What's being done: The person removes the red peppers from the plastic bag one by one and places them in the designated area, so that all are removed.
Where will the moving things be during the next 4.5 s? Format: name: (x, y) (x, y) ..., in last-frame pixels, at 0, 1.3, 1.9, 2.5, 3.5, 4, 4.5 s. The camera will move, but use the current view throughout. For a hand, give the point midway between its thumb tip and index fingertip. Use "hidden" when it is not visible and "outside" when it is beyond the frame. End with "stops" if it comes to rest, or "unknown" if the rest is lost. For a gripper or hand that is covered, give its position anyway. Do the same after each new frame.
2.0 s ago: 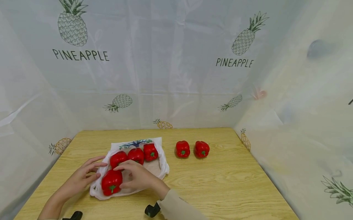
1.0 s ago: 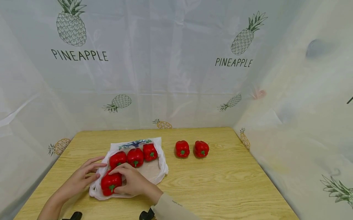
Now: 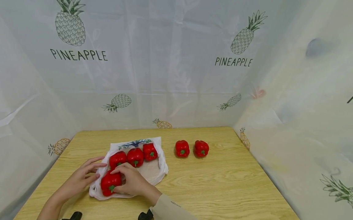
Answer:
red bell pepper: (111, 183) (130, 174) (144, 168) (157, 164) (183, 157) (201, 156) (214, 151)
right hand: (110, 185) (129, 176) (143, 169) (157, 165) (185, 159) (204, 159) (218, 154)

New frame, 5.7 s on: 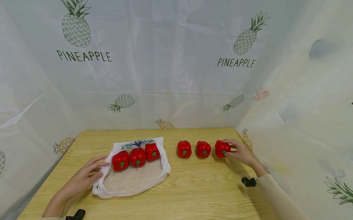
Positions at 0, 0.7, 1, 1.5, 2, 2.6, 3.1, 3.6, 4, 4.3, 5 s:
right hand: (227, 150) (226, 150) (226, 150) (226, 150) (227, 150) (229, 150) (227, 146) (210, 143) (191, 143) (177, 146) (156, 151)

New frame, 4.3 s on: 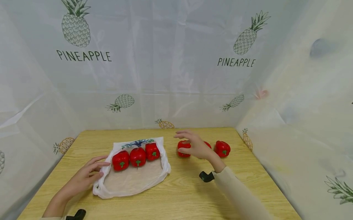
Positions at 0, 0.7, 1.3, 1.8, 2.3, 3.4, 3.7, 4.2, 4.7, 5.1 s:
red bell pepper: (152, 152) (152, 152) (152, 152) (152, 152) (152, 152) (152, 153) (152, 154) (153, 155) (156, 154) (164, 153)
right hand: (177, 146) (157, 151) (154, 152) (152, 153) (151, 154) (150, 154) (150, 155) (151, 155) (155, 154) (163, 154)

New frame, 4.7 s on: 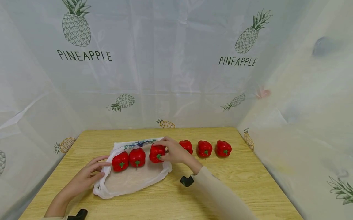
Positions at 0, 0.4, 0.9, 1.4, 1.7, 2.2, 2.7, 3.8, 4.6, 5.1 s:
red bell pepper: (157, 153) (164, 153) (175, 158) (183, 162) (186, 164) (189, 166) (190, 168) stops
right hand: (156, 154) (164, 153) (175, 157) (183, 162) (187, 164) (190, 167) (190, 169) (191, 170) (192, 170) (191, 164)

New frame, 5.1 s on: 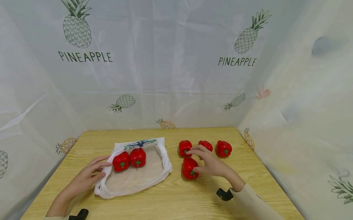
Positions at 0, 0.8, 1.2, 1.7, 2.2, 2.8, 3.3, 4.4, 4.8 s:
right hand: (191, 164) (167, 155) (156, 154) (145, 154) (138, 157) (135, 158) (135, 160) (136, 161) (140, 161)

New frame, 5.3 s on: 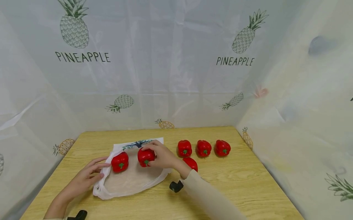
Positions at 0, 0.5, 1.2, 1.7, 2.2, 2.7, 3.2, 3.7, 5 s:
red bell pepper: (146, 157) (154, 154) (176, 151) (186, 151) (198, 152) (206, 155) (209, 157) (210, 161) (212, 165)
right hand: (144, 159) (153, 156) (175, 154) (186, 154) (199, 156) (208, 158) (211, 160) (212, 164) (213, 168)

